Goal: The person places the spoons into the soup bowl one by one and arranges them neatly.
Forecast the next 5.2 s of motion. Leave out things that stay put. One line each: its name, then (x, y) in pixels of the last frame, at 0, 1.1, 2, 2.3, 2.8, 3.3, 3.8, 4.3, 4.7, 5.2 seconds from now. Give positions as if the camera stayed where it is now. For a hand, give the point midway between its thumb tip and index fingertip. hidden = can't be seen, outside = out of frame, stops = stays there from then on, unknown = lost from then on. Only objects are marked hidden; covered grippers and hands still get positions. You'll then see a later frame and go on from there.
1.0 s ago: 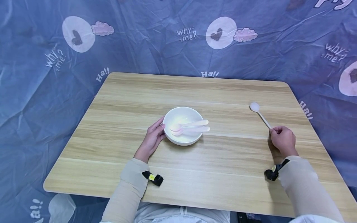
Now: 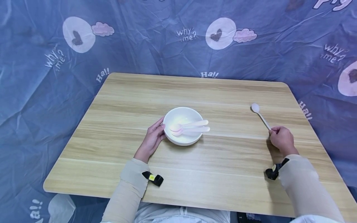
long-handled pale gray spoon: (262, 117) (259, 116) (261, 115) (260, 115) (260, 114) (259, 114) (255, 111) (248, 107) (242, 106) (232, 104)
right hand: (276, 132) (277, 129) (282, 121) (281, 118) (282, 116) (279, 113) (275, 108) (269, 104) (264, 101) (254, 100)

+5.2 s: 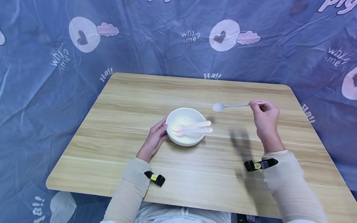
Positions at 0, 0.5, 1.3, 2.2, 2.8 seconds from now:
long-handled pale gray spoon: (235, 105) (223, 107) (211, 114) (199, 118) (194, 120)
right hand: (257, 102) (244, 103) (229, 110) (215, 114) (211, 115)

